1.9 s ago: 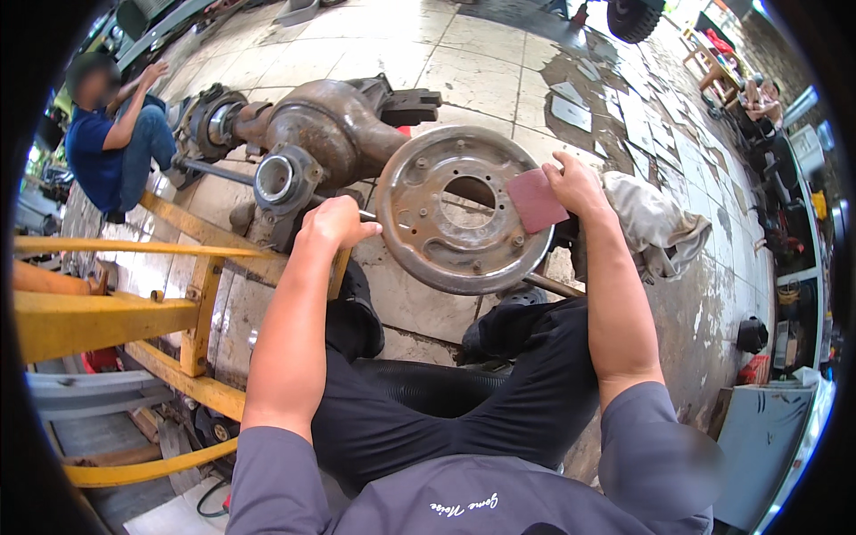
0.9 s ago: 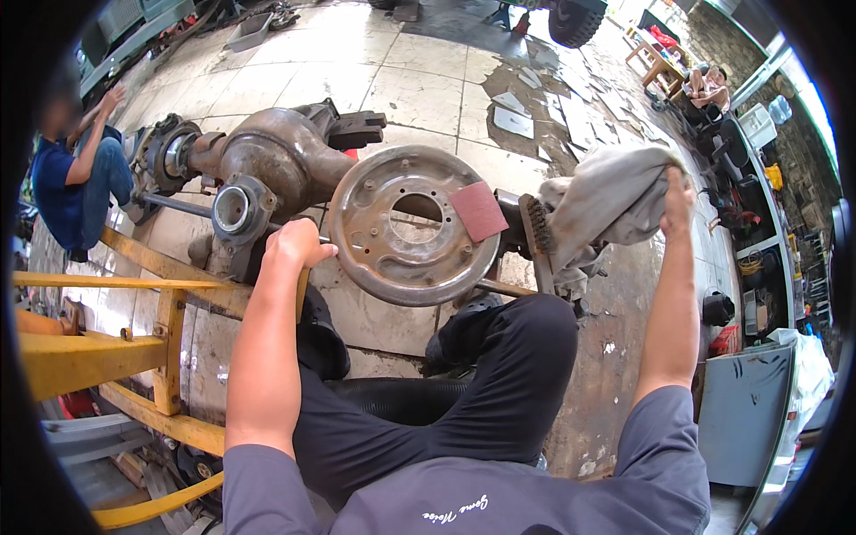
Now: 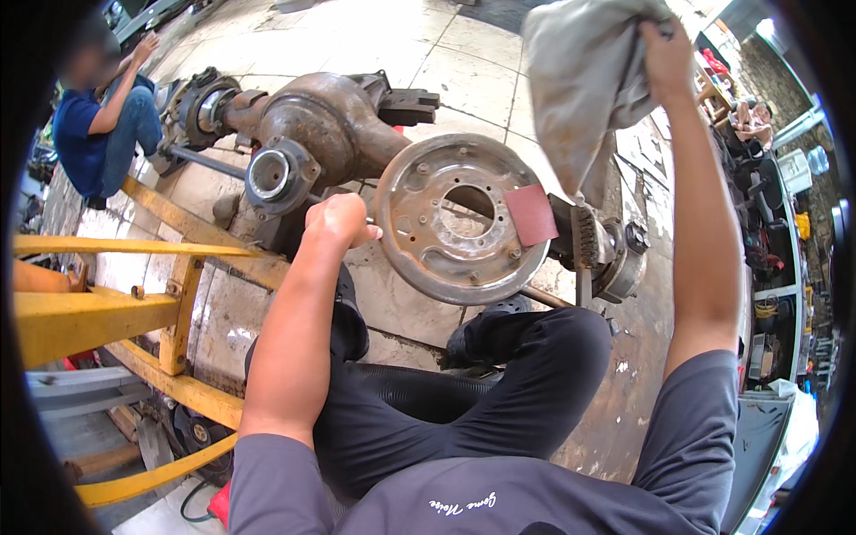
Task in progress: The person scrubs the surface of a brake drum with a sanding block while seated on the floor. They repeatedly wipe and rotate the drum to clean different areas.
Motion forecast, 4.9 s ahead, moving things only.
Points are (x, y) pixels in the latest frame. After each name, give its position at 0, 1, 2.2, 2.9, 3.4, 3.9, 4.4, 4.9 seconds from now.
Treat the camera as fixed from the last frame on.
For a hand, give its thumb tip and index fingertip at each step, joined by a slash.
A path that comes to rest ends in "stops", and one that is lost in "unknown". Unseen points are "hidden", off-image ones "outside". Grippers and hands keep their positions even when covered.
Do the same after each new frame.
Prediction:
dirty grey-white rag: (586, 80) (469, 172) (461, 157) (483, 155) (475, 132) stops
left hand: (378, 234)/(353, 224) (387, 235)/(363, 224) stops
right hand: (640, 23)/(645, 7) (419, 222)/(406, 211) (425, 146)/(431, 131) (437, 187)/(414, 175) (458, 171)/(446, 159) (473, 160)/(445, 150) (469, 156)/(443, 144) (482, 163)/(464, 159)

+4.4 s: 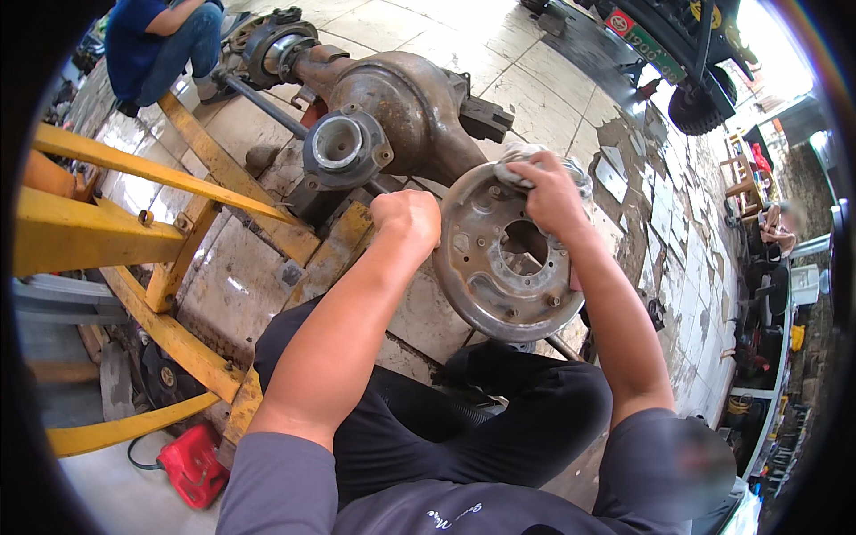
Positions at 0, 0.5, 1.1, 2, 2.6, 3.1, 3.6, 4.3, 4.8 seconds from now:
square of sandpaper, red with a pale back: (575, 278) (575, 278) (575, 278) (575, 278) (575, 278) (575, 278) (591, 272) (622, 225) (553, 216)
dirty grey-white rag: (542, 169) (542, 171) (544, 185) (694, 205) (647, 324) stops
left hand: (435, 244)/(416, 224) (435, 245)/(415, 227) (432, 245)/(412, 224) (426, 241)/(397, 213) (428, 243)/(403, 217) (424, 242)/(400, 210) (428, 244)/(401, 227) (430, 242)/(398, 227) (433, 245)/(407, 232)
right hand: (534, 192)/(513, 172) (543, 202)/(527, 193) (486, 181)/(467, 168) (760, 204)/(767, 192) (660, 353)/(663, 333) (613, 251)/(614, 235) (582, 250)/(591, 234) (608, 208)/(611, 210) (540, 229)/(544, 221)

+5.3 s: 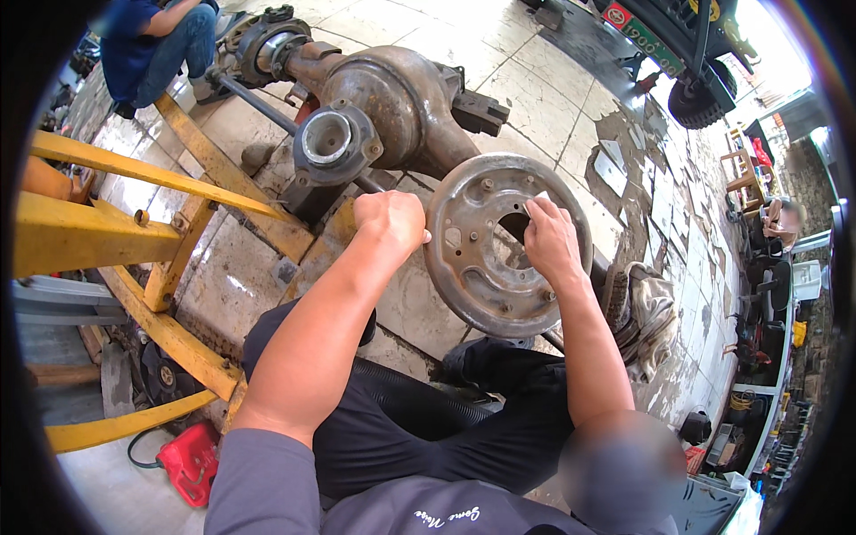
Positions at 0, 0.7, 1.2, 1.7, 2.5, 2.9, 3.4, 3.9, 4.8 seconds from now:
square of sandpaper, red with a pale back: (540, 203) (498, 224) (479, 223) (499, 216) (487, 224) (493, 224) (490, 221) (491, 219) (506, 209)
right hand: (532, 227)/(529, 201) (505, 255)/(490, 210) (496, 255)/(477, 209) (507, 243)/(500, 200) (507, 246)/(497, 204) (482, 256)/(491, 208) (468, 251)/(480, 216) (471, 245)/(478, 211) (482, 228)/(489, 201)

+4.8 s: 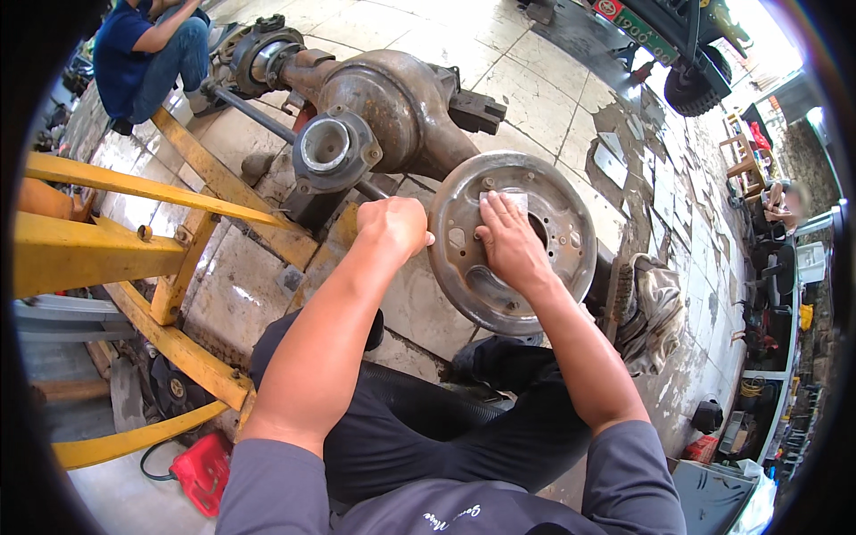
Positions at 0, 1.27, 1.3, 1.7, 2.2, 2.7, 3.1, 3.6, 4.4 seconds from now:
square of sandpaper, red with a pale back: (508, 205) (505, 206) (506, 205) (492, 200) (486, 200) (486, 203) (473, 200) (484, 203) (484, 204)
right hand: (485, 225)/(490, 197) (496, 226)/(501, 199) (499, 223)/(504, 197) (478, 227)/(484, 199) (463, 219)/(474, 193) (467, 222)/(470, 197) (465, 221)/(464, 196) (472, 224)/(471, 201) (475, 225)/(473, 203)

